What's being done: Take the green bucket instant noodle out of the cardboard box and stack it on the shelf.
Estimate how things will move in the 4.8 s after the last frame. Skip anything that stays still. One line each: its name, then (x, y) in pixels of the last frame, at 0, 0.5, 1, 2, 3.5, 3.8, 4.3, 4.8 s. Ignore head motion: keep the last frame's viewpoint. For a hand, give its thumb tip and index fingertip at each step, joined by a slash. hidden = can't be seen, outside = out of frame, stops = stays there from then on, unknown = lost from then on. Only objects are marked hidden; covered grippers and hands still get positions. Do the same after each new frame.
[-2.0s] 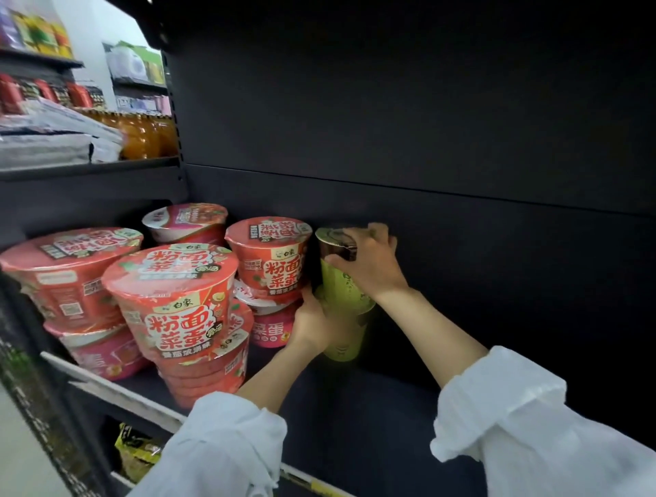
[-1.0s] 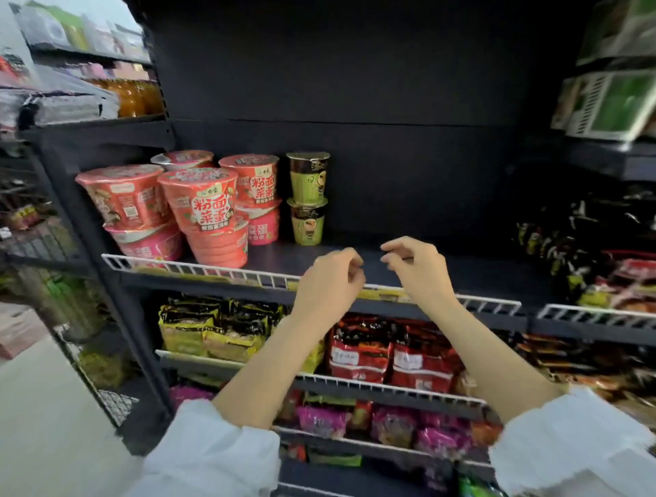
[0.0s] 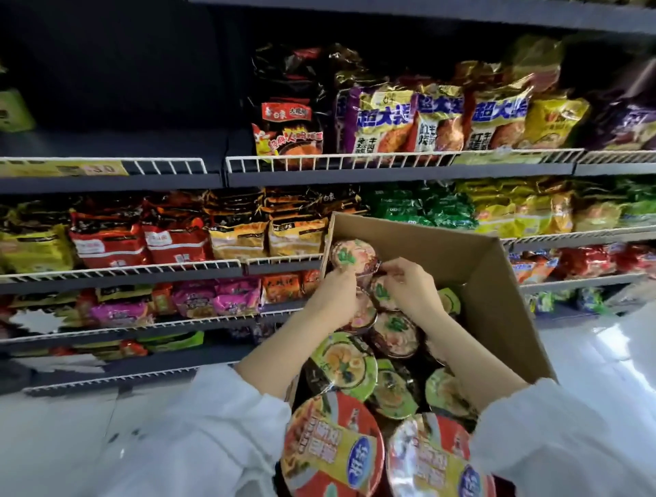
red noodle cup: (359, 312) (358, 301) (370, 294) (17, 170) outside outside outside outside
red noodle cup: (355, 258) (353, 258) (364, 256) (74, 140) outside outside outside outside
left hand: (361, 294)/(351, 269) (361, 329)/(347, 280) (386, 316)/(363, 269) outside outside outside outside outside
right hand: (387, 277)/(383, 264) (359, 280)/(369, 243) (374, 271)/(366, 249) (24, 129)/(62, 95) outside outside outside outside

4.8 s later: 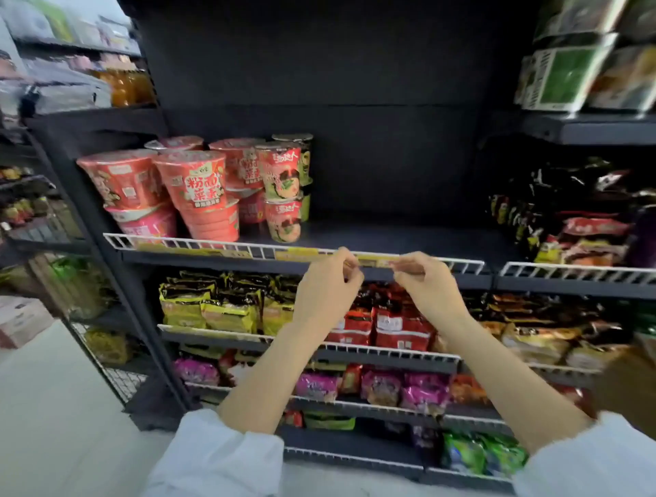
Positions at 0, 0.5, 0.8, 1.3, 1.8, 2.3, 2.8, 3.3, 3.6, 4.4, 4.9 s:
red noodle bowl with blue logo: outside outside outside outside outside outside outside outside outside (429, 235) (402, 186)
red noodle bowl with blue logo: outside outside outside outside outside outside outside outside outside (487, 244) (442, 196)
left hand: (359, 268)/(359, 264) outside outside outside outside outside outside outside outside (483, 232)/(437, 182) (431, 173)/(408, 146)
right hand: (396, 272)/(390, 263) outside outside outside outside outside outside outside outside (476, 235)/(500, 192) (429, 179)/(445, 168)

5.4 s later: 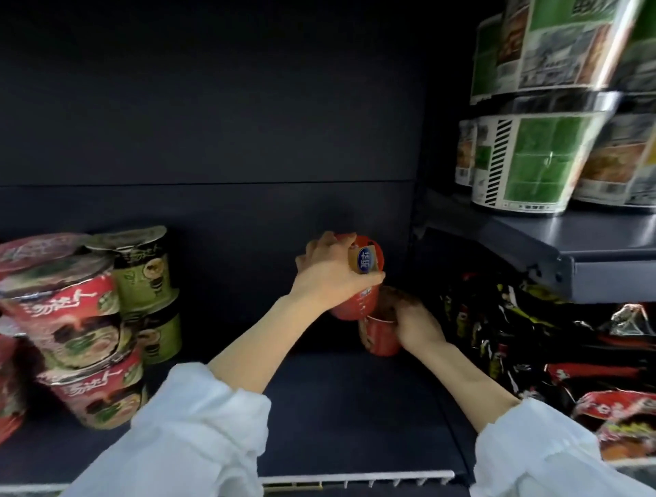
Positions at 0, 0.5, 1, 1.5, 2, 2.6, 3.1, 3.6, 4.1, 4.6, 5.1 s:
red noodle bowl with blue logo: (356, 275) (380, 279) stops
green noodle cup: hidden hidden hidden hidden hidden hidden hidden hidden hidden outside (232, 315)
green noodle cup: hidden hidden hidden hidden hidden hidden outside hidden hidden outside (272, 294)
left hand: (382, 272)/(354, 232) (394, 252)/(397, 254) (400, 287)/(400, 274) outside unknown
right hand: (381, 311)/(375, 293) (394, 319)/(394, 311) (416, 336)/(409, 318) outside unknown

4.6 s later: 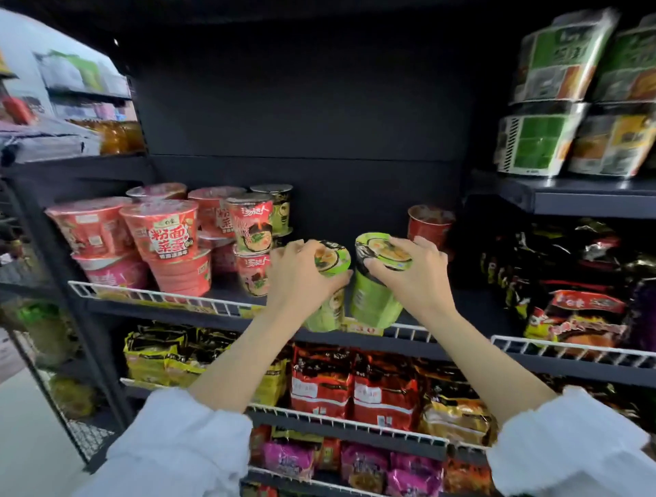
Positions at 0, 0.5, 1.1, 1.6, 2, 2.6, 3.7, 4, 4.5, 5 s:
green noodle cup: (326, 284) (328, 243) (323, 254) stops
green noodle cup: (379, 279) (363, 222) (326, 204) (315, 210) (316, 205) stops
left hand: (352, 270)/(324, 248) (342, 233)/(325, 216) (312, 242)/(312, 231) (314, 237)/(309, 235) (312, 231)/(311, 221) (477, 444)/(477, 432) outside outside outside outside
right hand: (368, 259)/(389, 235) (351, 203)/(362, 199) (316, 184)/(324, 176) (309, 211)/(314, 185) (334, 223)/(332, 211) (513, 448)/(495, 446) outside outside outside outside

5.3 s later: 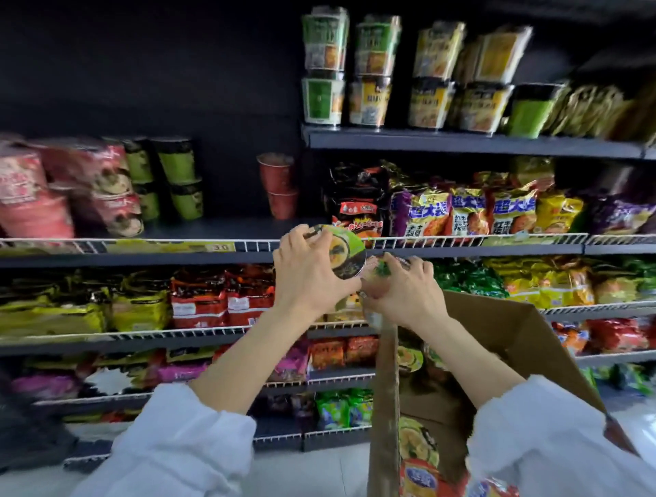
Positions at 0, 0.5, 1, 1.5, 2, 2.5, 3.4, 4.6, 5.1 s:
green noodle cup: (338, 264) (164, 220) (170, 193) (170, 212) (174, 210) (176, 211) stops
red and pale green noodle cup: (380, 287) (230, 220) (199, 154) (168, 167) (163, 170) stops
green noodle cup: (404, 352) (404, 352) (404, 352) (404, 352) (404, 352) (404, 352) (404, 352) (420, 348) (432, 283)
red noodle cup: (440, 352) (440, 352) (440, 352) (440, 352) (440, 352) (440, 352) (440, 352) (435, 351) (455, 312)
left hand: (363, 272)/(328, 225) (189, 221)/(148, 186) (188, 187)/(162, 179) (180, 204)/(147, 174) (181, 202)/(143, 179) (167, 182)/(169, 177) (434, 293)/(431, 296) (431, 361)/(403, 322) (453, 293)/(424, 255)
right hand: (358, 296)/(390, 247) (199, 211)/(234, 181) (180, 137)/(200, 122) (140, 142)/(161, 139) (144, 164)/(157, 131) (183, 179)/(184, 168) (446, 309)/(440, 311) (430, 362)/(441, 345) (451, 311)/(455, 287)

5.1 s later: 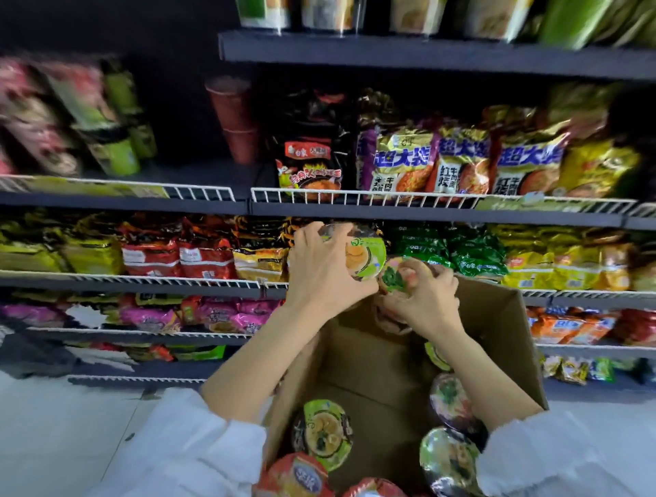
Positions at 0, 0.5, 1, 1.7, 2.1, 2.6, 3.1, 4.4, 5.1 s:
green noodle cup: (354, 258) (83, 216) outside (117, 78) (143, 67) (146, 73) (118, 57) hidden hidden
red noodle cup: (398, 294) (208, 245) (98, 171) (170, 136) (166, 135) (168, 135) (168, 135) hidden hidden
left hand: (378, 274)/(351, 219) (122, 246)/(77, 187) (22, 181)/outside (135, 83)/(115, 50) (162, 68)/(139, 41) (154, 64)/(148, 52) (129, 62)/(134, 49) (406, 328)/(402, 320) (413, 344)/(408, 342)
right hand: (385, 295)/(403, 262) (167, 246)/(208, 200) (54, 161)/(104, 125) (147, 116)/(166, 105) (139, 120)/(176, 91) (154, 92)/(177, 78) (151, 86)/(156, 74) (429, 350)/(445, 333) (425, 353)/(475, 342)

